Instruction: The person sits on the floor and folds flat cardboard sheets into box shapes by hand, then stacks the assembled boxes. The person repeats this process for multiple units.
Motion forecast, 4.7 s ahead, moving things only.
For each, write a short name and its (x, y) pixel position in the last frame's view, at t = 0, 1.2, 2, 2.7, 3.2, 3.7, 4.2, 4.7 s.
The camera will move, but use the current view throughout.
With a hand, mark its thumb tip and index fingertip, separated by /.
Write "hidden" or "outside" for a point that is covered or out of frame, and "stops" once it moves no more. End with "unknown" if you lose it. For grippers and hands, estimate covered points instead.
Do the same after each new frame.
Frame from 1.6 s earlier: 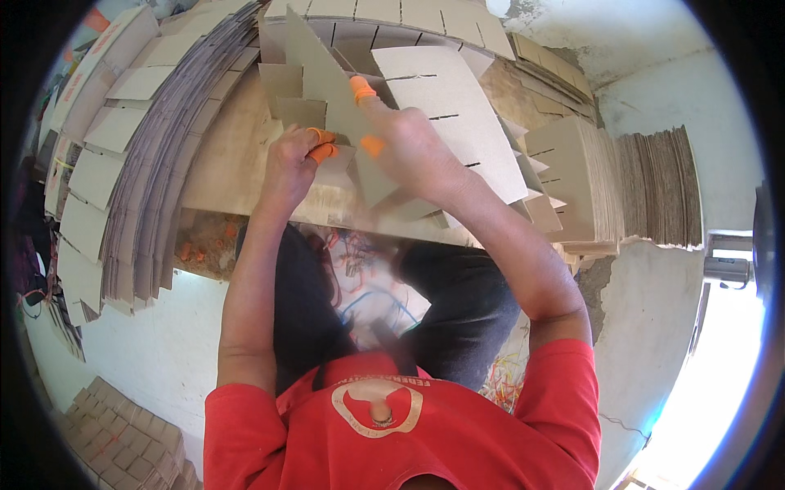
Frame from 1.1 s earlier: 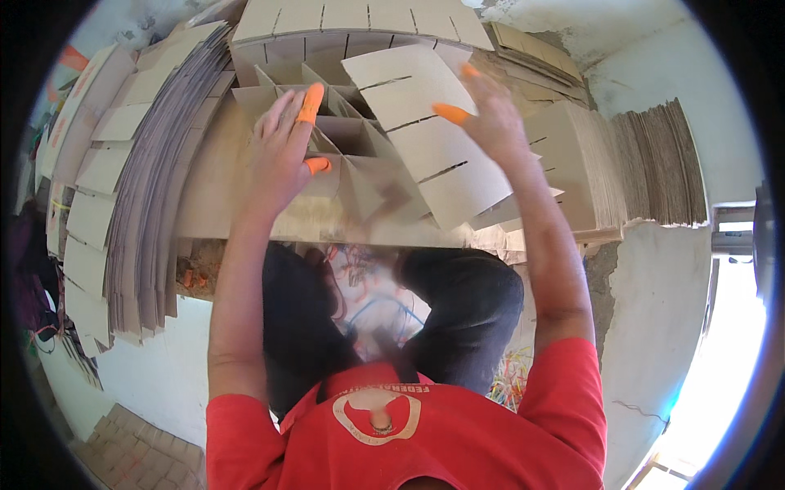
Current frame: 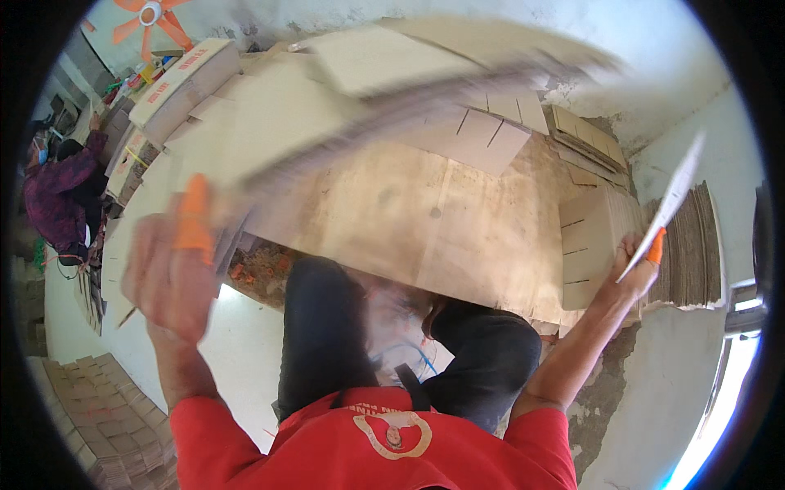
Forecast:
assembled cardboard divider grid: (337, 104) (242, 106) stops
short three-slot cardboard sheet: (669, 202) (600, 164) (592, 172) (577, 159) (578, 160) (561, 159) (568, 162) (569, 157)
long slotted cardboard strip: hidden (443, 84) (450, 97) (426, 153) (430, 172) (440, 205) (443, 202) (446, 211)
long slotted cardboard strip: hidden hidden hidden (457, 82) (457, 82) (451, 83) (455, 87) (467, 113)
left hand: (210, 220)/(200, 196) (482, 116)/(483, 104) (491, 114)/(516, 104) (472, 182)/(488, 169) (477, 221)/(496, 207) (485, 118)/(482, 109) (486, 109)/(493, 106) (501, 153)/(507, 152)
right hand: (659, 234)/(655, 220) (579, 203)/(581, 203) (563, 205)/(561, 199) (546, 201)/(546, 189) (537, 199)/(542, 191) (531, 217)/(527, 200) (529, 202)/(528, 201) (530, 213)/(526, 199)

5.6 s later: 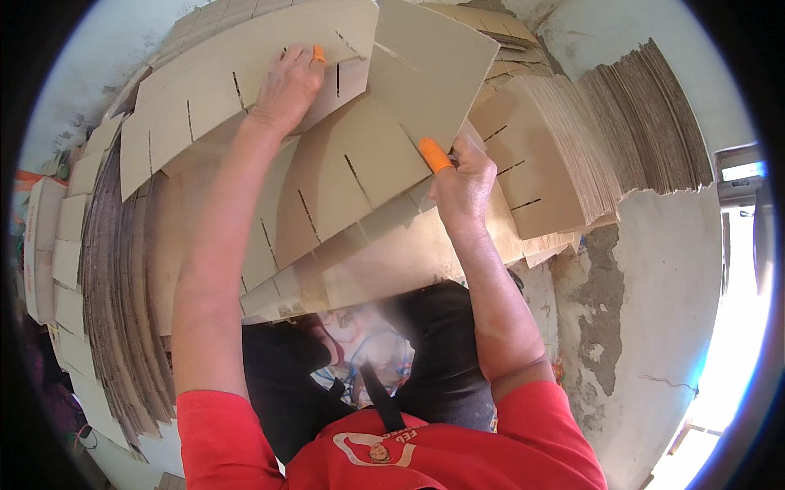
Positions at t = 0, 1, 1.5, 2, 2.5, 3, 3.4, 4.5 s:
short three-slot cardboard sheet: (429, 76) (426, 74) (416, 75) (420, 174) (450, 200) (450, 200) (448, 194) hidden
long slotted cardboard strip: (331, 257) (328, 253) (329, 259) (335, 241) (372, 259) (383, 272) (368, 262) (352, 269)
long slotted cardboard strip: (313, 196) (312, 192) (318, 206) (333, 211) (362, 239) (362, 239) (334, 234) (303, 226)
long slotted cardboard strip: (239, 80) (234, 66) (244, 84) (283, 192) (308, 207) (308, 207) (292, 194) (263, 199)
short three-slot cardboard sheet: hidden hidden hidden (533, 163) (526, 159) (532, 160) (581, 146) (445, 164)
left hand: (308, 74)/(316, 57) (313, 32)/(312, 25) (343, 80)/(351, 74) (360, 192)/(344, 142) (331, 253)/(323, 234) (431, 213)/(411, 190) (448, 150)/(437, 135) (338, 267)/(314, 270)
right hand: (423, 147)/(437, 149) (416, 144)/(432, 152) (423, 142)/(435, 144) (418, 154)/(416, 156) (571, 187)/(577, 172) (570, 175)/(576, 177) (625, 169)/(638, 156) (526, 193)/(533, 164)

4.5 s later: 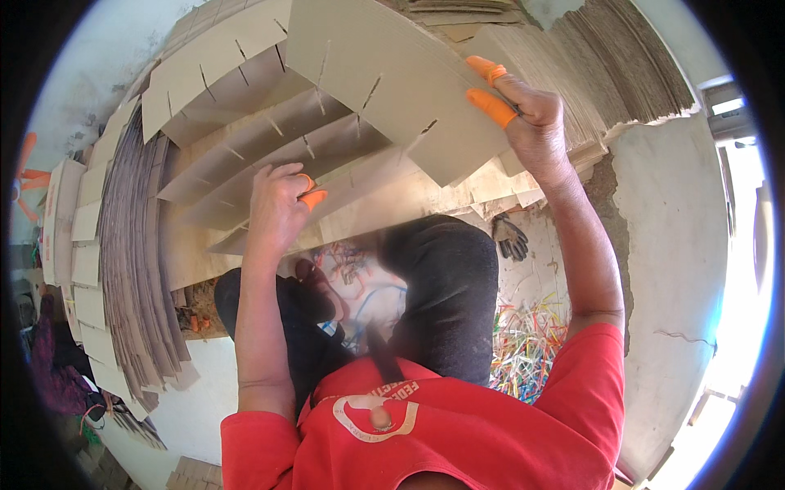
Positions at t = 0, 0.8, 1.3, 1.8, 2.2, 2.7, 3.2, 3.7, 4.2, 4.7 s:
long slotted cardboard strip: (337, 196) (308, 200) (303, 209) (303, 214) (319, 201) (318, 207) (314, 202) (313, 196) (318, 199) (331, 191)
long slotted cardboard strip: (258, 141) (245, 145) (241, 139) (257, 136) stops
short three-slot cardboard sheet: (399, 86) (365, 100) (360, 140) stops
short three-slot cardboard sheet: hidden (483, 93) (494, 95) (525, 73) (493, 52) (456, 61) (332, 118) (317, 128) (309, 154) (312, 143)
short pale three-slot cardboard sheet: hidden hidden hidden hidden (478, 118) (393, 116) stops
short three-slot cardboard sheet: hidden hidden hidden hidden hidden hidden (475, 98) (475, 98) (475, 98) (497, 99)
left hand: (323, 192)/(302, 197) (293, 106)/(286, 108) (312, 114)/(297, 110) (296, 198)/(277, 180) (315, 202)/(296, 182) (317, 200)/(300, 179) (318, 193)/(312, 180) (308, 189)/(311, 180) (318, 186)/(314, 176) (300, 202)/(286, 173)
right hand: (474, 99)/(475, 74) (439, 128)/(424, 88) (476, 125)/(469, 101) (559, 105)/(576, 97) (553, 53)/(554, 51) (510, 64)/(505, 30) (401, 118)/(376, 64) (359, 134)/(326, 97) (361, 184)/(340, 158) (533, 101)/(544, 83)

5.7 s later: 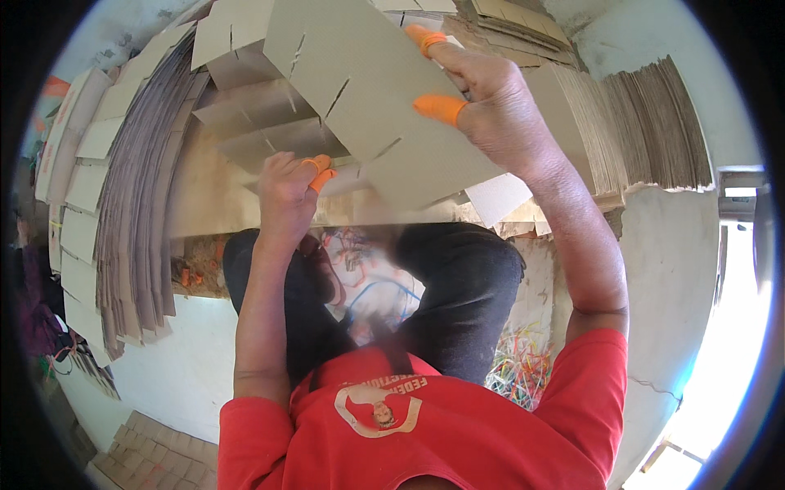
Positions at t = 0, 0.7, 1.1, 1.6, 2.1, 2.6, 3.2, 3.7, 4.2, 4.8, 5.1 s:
long slotted cardboard strip: (356, 178) (361, 179) (371, 173) (371, 173) (356, 172) (365, 188) (366, 186) (363, 177) (367, 170) (359, 157) (350, 152)
long slotted cardboard strip: (307, 141) (307, 141) (307, 141) (307, 141) (307, 141) (264, 145) (262, 146) (328, 128) (332, 130) (357, 132) (353, 135)
long slotted cardboard strip: (282, 102) (282, 102) (282, 102) (282, 102) (282, 102) (202, 133) (191, 133) (263, 103) (279, 102) (365, 107) (366, 113)
short three-slot cardboard sheet: (438, 133) (438, 133) (438, 133) (438, 133) hidden hidden hidden (414, 120) (415, 120) hidden hidden
short three-slot cardboard sheet: (379, 121) (379, 121) (379, 121) (379, 121) (379, 121) hidden hidden (371, 102) (383, 118) hidden hidden
short pale three-slot cardboard sheet: (491, 190) (491, 190) (491, 190) (491, 190) (491, 190) (491, 190) (491, 190) (491, 190) (491, 190) (468, 120) (470, 139)
short three-slot cardboard sheet: (380, 98) (327, 126) (332, 135) (332, 135) (332, 135) hidden hidden (333, 110) (339, 127) hidden hidden
short three-slot cardboard sheet: (552, 129) (552, 129) (552, 129) (556, 129) (462, 83) (283, 112) (261, 121) (266, 129) (266, 131) hidden hidden
left hand: (329, 175)/(325, 164) (330, 169)/(326, 160) (356, 184)/(349, 121) (319, 176)/(300, 131) (279, 181)/(270, 162) (282, 178)/(277, 168) (284, 174)/(279, 162) (287, 168)/(284, 155) (290, 175)/(285, 156) (294, 143)/(310, 92) (298, 141)/(304, 126)
right hand: (423, 101)/(415, 44) (358, 147)/(350, 127) (561, 114)/(586, 99) (584, 148)/(597, 148) (521, 71)/(538, 22) (351, 95)/(336, 41) (334, 123)/(316, 82) (325, 150)/(300, 104) (330, 189)/(312, 154) (455, 84)/(477, 53) (508, 111)/(511, 103)

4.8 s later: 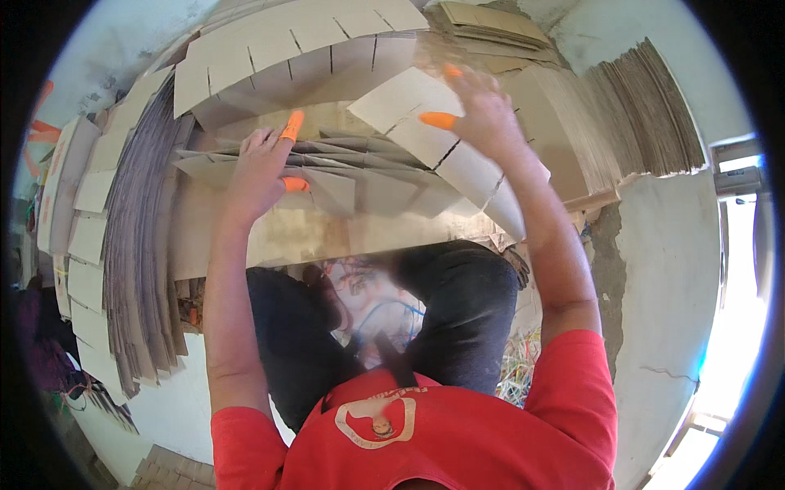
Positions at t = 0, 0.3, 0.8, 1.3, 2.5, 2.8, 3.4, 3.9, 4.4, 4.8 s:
short pale three-slot cardboard sheet: (448, 145) (457, 157) (555, 96) (491, 30) (486, 52) (499, 43) (479, 49) (452, 56) (453, 52) (463, 52)
long slotted cardboard strip: (294, 37) (294, 37) (294, 37) (294, 37) (290, 40) (284, 73) (293, 111) (331, 151) (340, 146) (336, 143)
long slotted cardboard strip: hidden hidden hidden hidden hidden (309, 5) (309, 5) (295, 25) stops
left hand: (284, 179)/(293, 128) (287, 179)/(291, 163) (85, 286)/(70, 279) (132, 224)/(107, 219) (345, 45)/(357, 29) (360, 87)/(372, 70) (363, 131)/(372, 116) (356, 34)/(342, 17) (350, 36)/(348, 31) (351, 33)/(365, 19)
right hand: (435, 103)/(453, 69) (493, 121)/(495, 112) (583, 105)/(558, 98) (532, 82)/(526, 79) (493, 110)/(483, 105) (487, 100)/(475, 89) (476, 111)/(463, 103) (443, 109)/(445, 115) (434, 101)/(436, 111) (443, 103)/(442, 108)

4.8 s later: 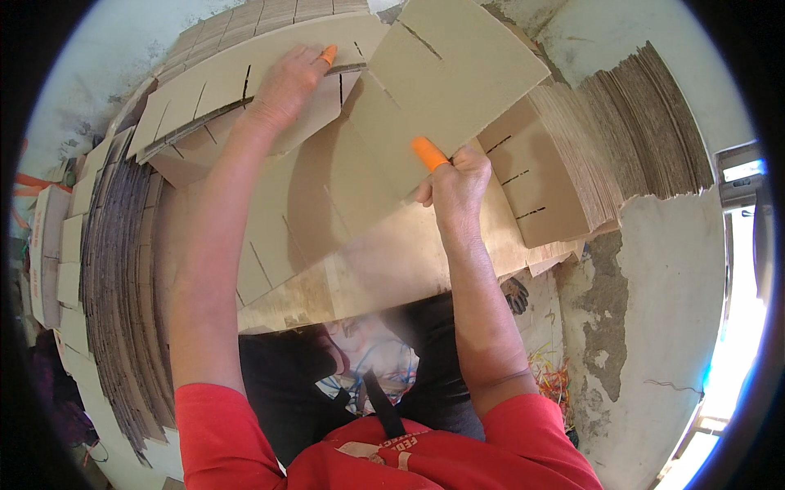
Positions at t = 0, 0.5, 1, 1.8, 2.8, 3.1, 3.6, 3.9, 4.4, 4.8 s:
short pale three-slot cardboard sheet: (444, 88) (441, 75) (424, 90) (420, 90) (434, 187) (436, 199) (440, 205) (438, 202) hidden hidden
long slotted cardboard strip: (307, 208) (312, 231) (335, 264) (336, 255) (364, 251) (364, 281) (379, 281) (374, 284) (372, 302) (361, 304)
long slotted cardboard strip: (248, 76) (259, 133) (316, 210) (312, 212) (352, 225) (329, 230) (337, 228) (332, 228) (317, 242) (307, 243)
long slotted cardboard strip: hidden (253, 67) (253, 67) (246, 73) (303, 201) (295, 205) (298, 199) (290, 200) (274, 213) (269, 217)
short three-slot cardboard sheet: (532, 174) (532, 174) (532, 174) (532, 174) (532, 174) (532, 174) (527, 161) (536, 138) (483, 181) (458, 174)
left hand: (314, 72)/(329, 52) (346, 139)/(355, 119) (371, 117)/(339, 78) (317, 58)/(317, 49) (344, 211)/(329, 183) (322, 270)/(311, 237) (318, 271)/(318, 259) (328, 267)/(324, 254) (342, 277)/(341, 262) (348, 278)/(342, 271)
right hand: (424, 152)/(423, 159) (429, 156)/(426, 158) (434, 162)/(426, 149) (433, 167)/(427, 159) (402, 162)/(398, 155) (487, 155)/(488, 134) (571, 176)/(576, 171) (580, 163)/(585, 160) (560, 201)/(566, 148) (522, 200)/(523, 137)

